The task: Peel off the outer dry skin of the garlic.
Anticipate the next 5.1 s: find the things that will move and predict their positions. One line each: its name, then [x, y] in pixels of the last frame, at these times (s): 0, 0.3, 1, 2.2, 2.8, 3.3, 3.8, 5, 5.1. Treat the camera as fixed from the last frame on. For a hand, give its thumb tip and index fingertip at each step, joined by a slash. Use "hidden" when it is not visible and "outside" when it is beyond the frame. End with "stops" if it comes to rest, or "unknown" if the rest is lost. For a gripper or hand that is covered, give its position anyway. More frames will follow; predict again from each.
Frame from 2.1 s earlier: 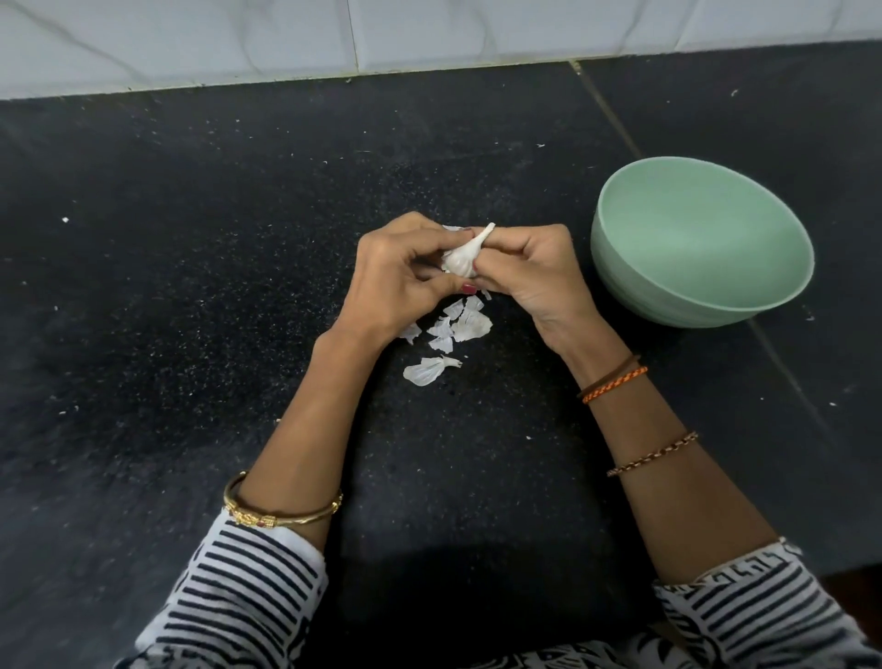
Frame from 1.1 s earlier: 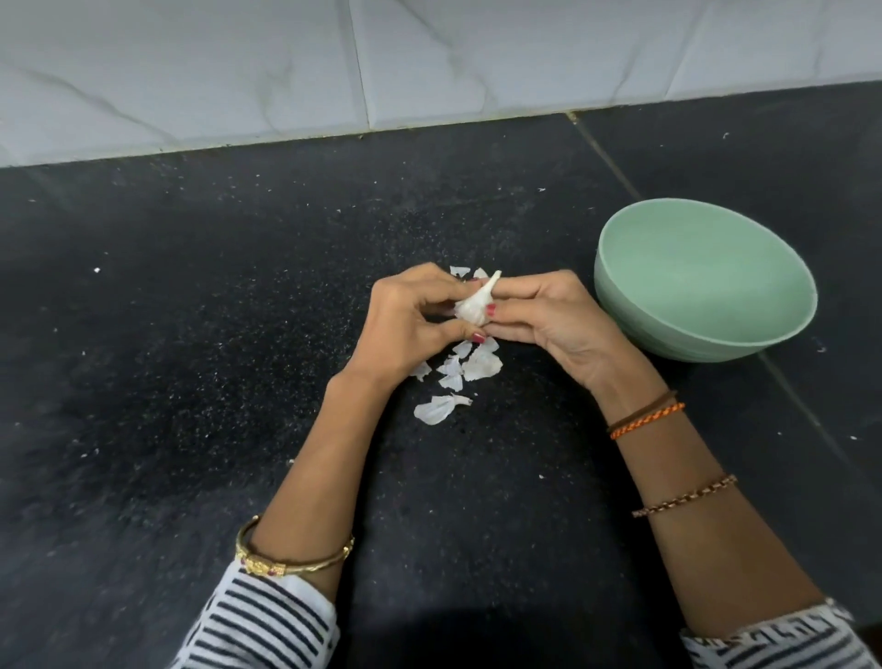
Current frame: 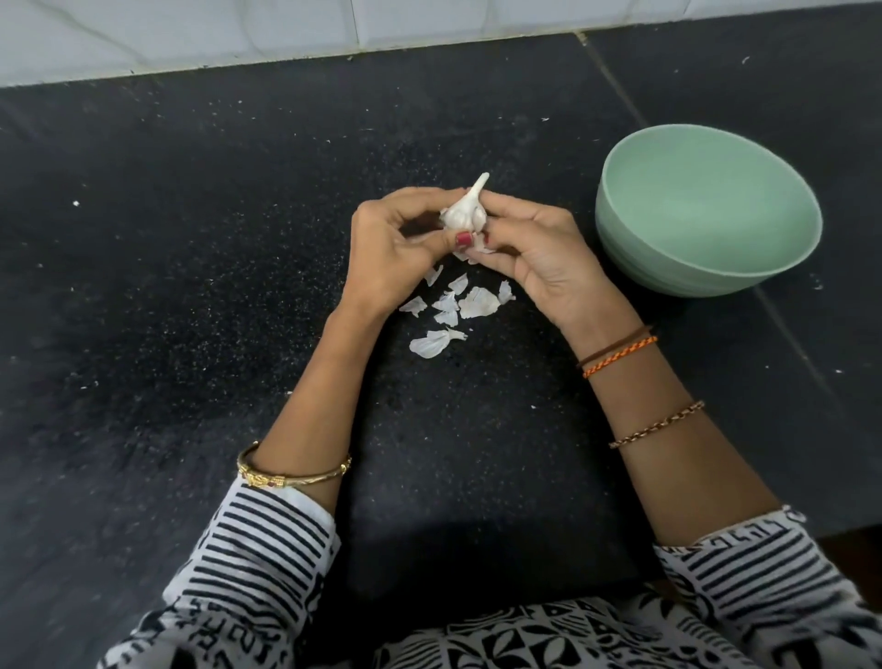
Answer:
white garlic bulb: [464, 212] [463, 208] [457, 215] [462, 211] [436, 214] [399, 221] [417, 228] stops
left hand: [472, 234]/[463, 184] [470, 229]/[461, 179] [484, 222]/[476, 181] [451, 208]/[467, 194] [431, 191]/[455, 205] [423, 179]/[420, 208] [464, 221]/[463, 210] [460, 220]/[462, 197] [463, 220]/[465, 199]
right hand: [476, 243]/[458, 201] [481, 204]/[465, 197] [474, 216]/[455, 203] [481, 190]/[455, 201] [476, 192]/[461, 204] [475, 203]/[467, 194] [476, 212]/[471, 191] [464, 209]/[453, 204] [463, 204]/[452, 205]

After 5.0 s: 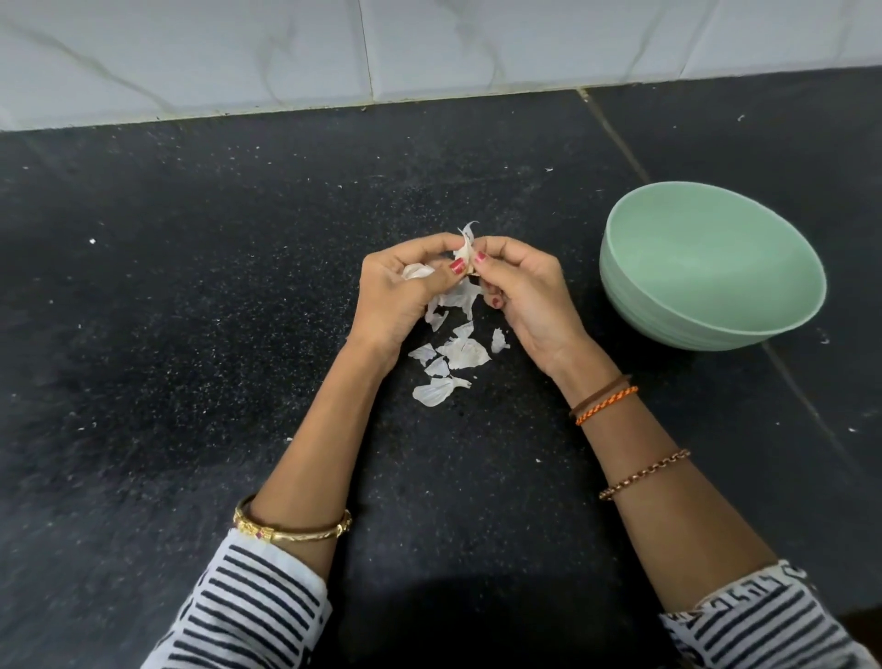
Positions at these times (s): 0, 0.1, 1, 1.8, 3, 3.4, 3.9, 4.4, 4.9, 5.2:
white garlic bulb: [418, 273] [419, 273] [397, 278] [405, 248] [445, 252] [436, 252] [450, 245] [463, 256] stops
pale garlic clove: hidden hidden hidden hidden hidden hidden [385, 262] [401, 251] stops
left hand: [466, 269]/[469, 247] [469, 269]/[472, 249] [442, 287]/[440, 288] [414, 258]/[413, 224] [458, 270]/[439, 250] [449, 273]/[435, 253] [417, 269]/[420, 227] [419, 258]/[419, 240] [405, 247]/[393, 227] [406, 255]/[399, 228]
right hand: [470, 257]/[460, 253] [470, 253]/[459, 254] [487, 242]/[471, 237] [473, 262]/[452, 223] [459, 241]/[452, 220] [454, 244]/[439, 237] [468, 233]/[454, 228] [424, 245]/[419, 245] stops

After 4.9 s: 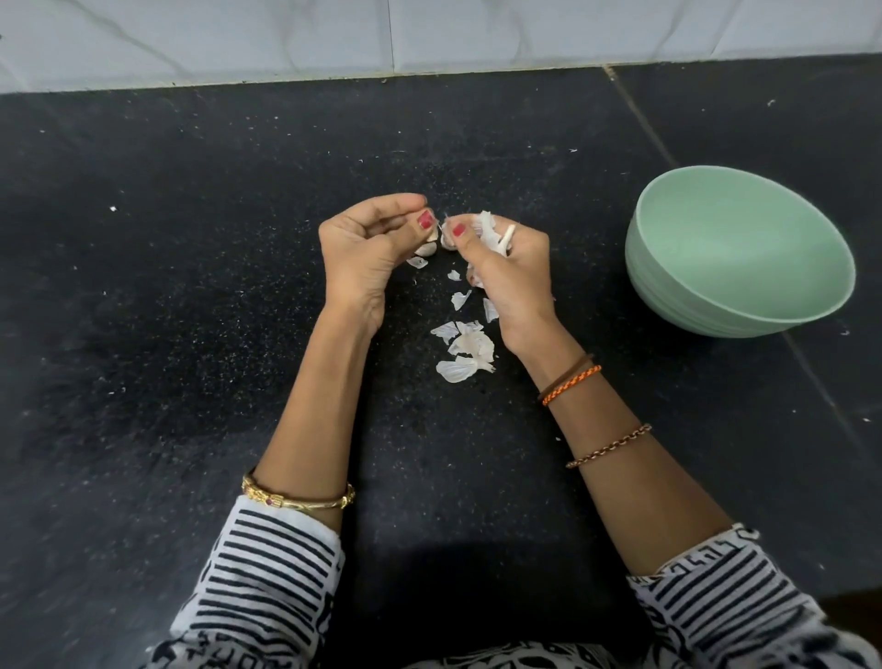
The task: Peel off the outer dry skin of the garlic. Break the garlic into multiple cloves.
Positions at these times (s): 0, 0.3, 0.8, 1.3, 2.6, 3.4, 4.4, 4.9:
white garlic bulb: [489, 237] [491, 234] [493, 238] [495, 231] [509, 238] [496, 245] [487, 231] [465, 210]
pale garlic clove: [448, 232] [454, 231] [459, 229] [477, 273] stops
slender pinkish garlic clove: hidden hidden hidden [400, 242] [455, 224] [442, 239] [422, 289] [422, 289]
left hand: [432, 224]/[421, 203] [432, 232]/[427, 204] [417, 229]/[421, 207] [415, 237]/[429, 213] [456, 231]/[461, 226] [443, 239]/[439, 237] [432, 217]/[440, 216] [455, 220]/[461, 203]
right hand: [452, 224]/[444, 226] [453, 224]/[449, 226] [459, 223]/[454, 227] [469, 230]/[460, 220] [468, 221]/[462, 218] [442, 243]/[440, 232] [477, 237]/[476, 197] [467, 225]/[471, 194]

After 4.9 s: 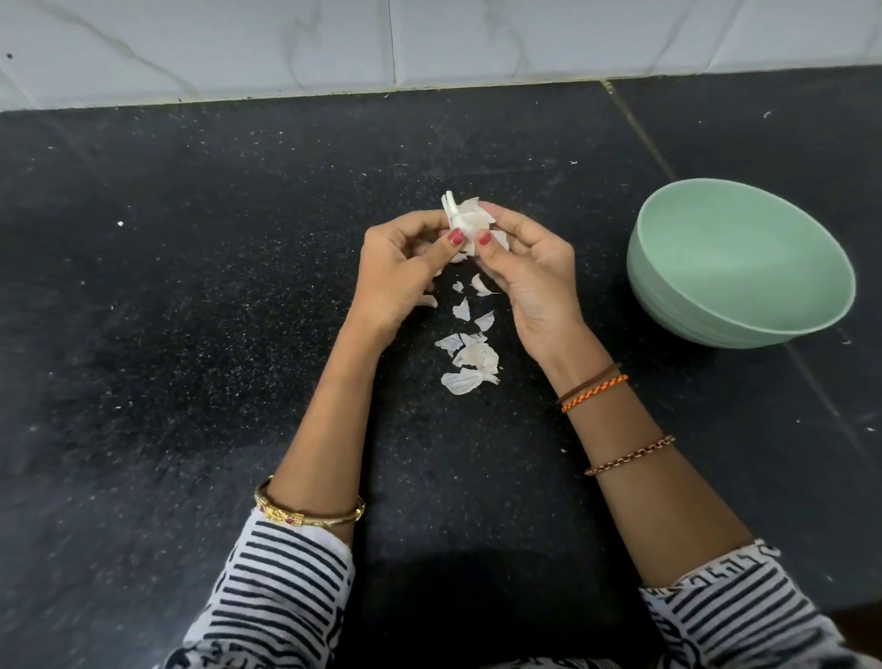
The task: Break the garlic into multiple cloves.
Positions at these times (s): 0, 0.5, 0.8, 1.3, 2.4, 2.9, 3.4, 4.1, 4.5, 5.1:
white garlic bulb: [469, 223] [468, 234] [470, 233] [482, 237] [477, 240] [488, 243] [481, 237] [507, 233] [458, 247] [432, 240]
left hand: [459, 234]/[464, 217] [462, 228]/[464, 219] [465, 229]/[464, 209] [478, 233]/[479, 217] [470, 233]/[449, 195] [462, 231]/[469, 221] [465, 230]/[466, 223] [488, 237]/[488, 225] [437, 207]/[453, 205] [468, 218]/[475, 222]
right hand: [470, 238]/[473, 208] [470, 239]/[473, 214] [477, 224]/[469, 214] [498, 218]/[473, 241] [482, 243]/[489, 230] [529, 224]/[515, 215] [472, 243]/[475, 217] [529, 209]/[499, 223] [499, 226]/[497, 211] [477, 231]/[475, 216]

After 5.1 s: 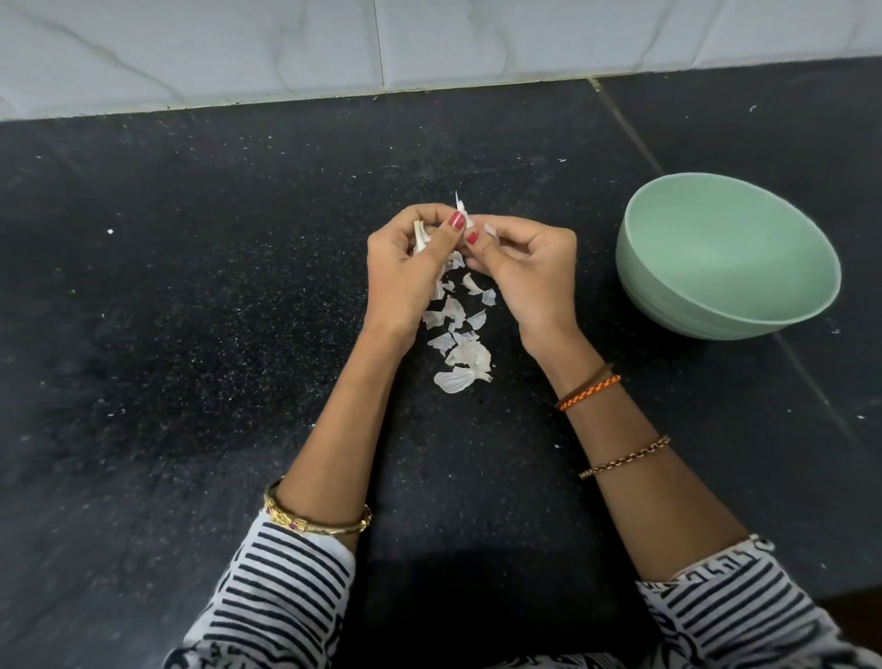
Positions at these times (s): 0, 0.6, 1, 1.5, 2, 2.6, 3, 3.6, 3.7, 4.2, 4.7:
white garlic bulb: [422, 240] [415, 242] [403, 243] [418, 243] [427, 259] [430, 256] [379, 257] [418, 241] [422, 240] [456, 220] [467, 235]
left hand: [457, 217]/[464, 221] [450, 218]/[455, 225] [432, 209]/[438, 222] [461, 227]/[464, 221] [457, 243]/[462, 217] [449, 245]/[452, 234] [397, 262]/[408, 245] [401, 174]/[437, 173] [402, 175]/[443, 166] [449, 220]/[448, 205] [460, 221]/[454, 190]
right hand: [466, 230]/[464, 215] [462, 236]/[451, 229] [448, 233]/[439, 226] [464, 231]/[459, 229] [467, 242]/[466, 240] [473, 232]/[465, 242] [429, 268]/[422, 270] [416, 249]/[420, 233] [418, 246]/[423, 225] [466, 215]/[452, 204] [478, 221]/[475, 266]

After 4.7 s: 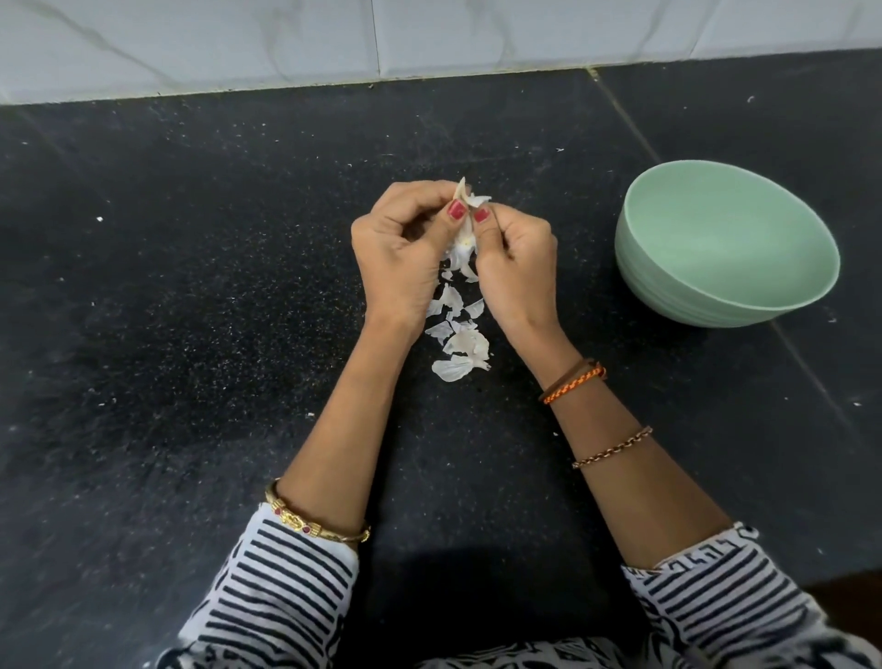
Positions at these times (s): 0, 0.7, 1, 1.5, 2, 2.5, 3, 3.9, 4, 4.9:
white garlic bulb: [466, 221] [440, 213] [436, 215] [454, 220] [461, 221] [465, 227] [477, 180] [474, 228] [471, 228] [445, 221]
left hand: [459, 206]/[452, 175] [424, 207]/[425, 193] [432, 203]/[421, 175] [450, 195]/[463, 215] [459, 199]/[464, 185] [459, 199]/[469, 190] [437, 217]/[448, 200] [457, 207]/[462, 216] [458, 205]/[462, 246] [430, 187]/[444, 186]
right hand: [476, 207]/[473, 253] [483, 215]/[454, 210] [445, 225]/[429, 218] [450, 230]/[451, 222] [474, 199]/[444, 244] [476, 197]/[463, 256] [495, 173]/[494, 224] [478, 177]/[473, 257] [484, 183]/[486, 263] [475, 194]/[482, 248]

